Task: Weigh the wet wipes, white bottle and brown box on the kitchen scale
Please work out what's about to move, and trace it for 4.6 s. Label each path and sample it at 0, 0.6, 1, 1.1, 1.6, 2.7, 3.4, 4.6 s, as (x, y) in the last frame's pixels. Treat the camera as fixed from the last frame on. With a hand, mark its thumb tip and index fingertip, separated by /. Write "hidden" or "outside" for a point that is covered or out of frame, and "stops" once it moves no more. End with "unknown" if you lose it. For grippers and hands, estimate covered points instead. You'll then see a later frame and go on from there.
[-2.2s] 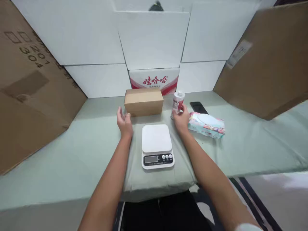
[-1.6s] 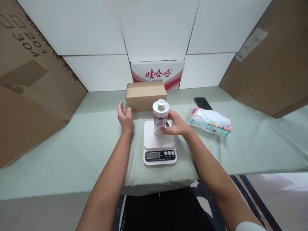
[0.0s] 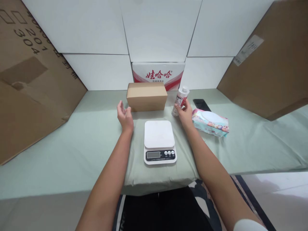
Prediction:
colorful wet wipes pack: (210, 123) (210, 123) (211, 123) (211, 123) (186, 116) (162, 127) stops
left hand: (129, 108)/(122, 100) (164, 110)/(160, 99) (199, 116)/(200, 117) (200, 117)/(201, 118) (169, 119)/(166, 111) (127, 114)/(128, 106) (134, 121)/(136, 111) (147, 143)/(143, 114)
right hand: (175, 105)/(179, 100) (213, 121)/(222, 108) (213, 130)/(223, 115) (213, 130)/(222, 115) (190, 126)/(197, 104) (201, 116)/(194, 110) (186, 121)/(183, 119) (169, 140)/(172, 116)

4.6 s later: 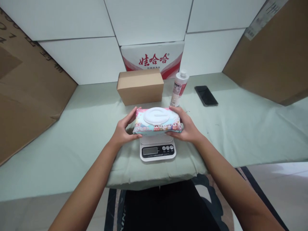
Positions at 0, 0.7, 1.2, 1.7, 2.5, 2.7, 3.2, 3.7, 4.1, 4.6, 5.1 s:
white bottle with red label: (179, 89) (179, 89) (179, 89) (175, 95) (168, 106) (161, 111) (157, 111) (157, 111) (157, 110) (184, 85) (189, 88)
colorful wet wipes pack: (157, 121) (213, 121) (223, 120) (220, 119) stops
left hand: (142, 139)/(136, 107) (199, 131)/(199, 99) (213, 132)/(219, 112) (201, 208)/(201, 208) (198, 204)/(194, 203) stops
right hand: (166, 135)/(168, 108) (220, 133)/(228, 110) (230, 125)/(243, 106) unknown

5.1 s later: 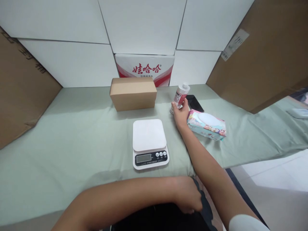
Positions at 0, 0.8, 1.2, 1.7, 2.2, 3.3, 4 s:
small brown cardboard box: (133, 94) (133, 94) (135, 92) (151, 113) (148, 121) (148, 121) (139, 93)
left hand: (190, 211)/(187, 208) (115, 100)/(114, 99) (117, 98)/(117, 94) (124, 143)/(116, 134) (122, 146)/(114, 138) (107, 150)/(105, 137) (113, 105)/(112, 101)
right hand: (173, 102)/(179, 98) (157, 100)/(157, 90) unknown

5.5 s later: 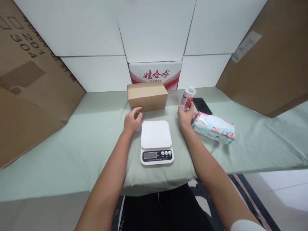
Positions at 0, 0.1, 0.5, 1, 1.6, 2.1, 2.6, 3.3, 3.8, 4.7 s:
white bottle with red label: (187, 100) (186, 100) (165, 108) (156, 118) (156, 118) (158, 113) (181, 98) stops
colorful wet wipes pack: (214, 128) (214, 128) (214, 128) (214, 128) (214, 128) (214, 128) (214, 128) (214, 128) (214, 128) (176, 119)
left hand: (141, 113)/(142, 109) (142, 114)/(143, 109) (143, 115)/(144, 109) (142, 114)/(144, 109) (141, 114)/(142, 109) (141, 114)/(143, 109) (141, 114)/(143, 109) (141, 113)/(142, 108) (180, 120)/(179, 112) (162, 131)/(155, 111)
right hand: (180, 107)/(186, 101) (178, 106)/(183, 103) (158, 121)/(161, 110) (156, 129)/(154, 114) (164, 117)/(161, 108) (156, 128)/(155, 121) (174, 105)/(178, 100) unknown

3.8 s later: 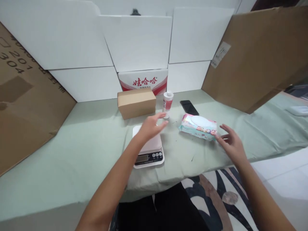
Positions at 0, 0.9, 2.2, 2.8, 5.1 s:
colorful wet wipes pack: (199, 126) (162, 121) (146, 130) (146, 130) (190, 127)
left hand: (166, 122)/(166, 115) (150, 133)/(144, 116) (126, 140)/(118, 124) (135, 141)/(125, 123) (187, 223)/(188, 224)
right hand: (214, 135)/(220, 125) (169, 132)/(172, 110) (163, 132)/(163, 114) (156, 140)/(158, 117) (162, 109)/(167, 103)

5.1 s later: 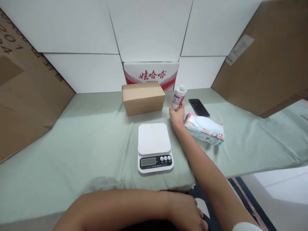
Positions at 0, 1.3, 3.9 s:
small brown cardboard box: (143, 98) (143, 98) (152, 120)
right hand: (170, 107)/(176, 101) (173, 116)/(167, 102) (172, 139)/(184, 115)

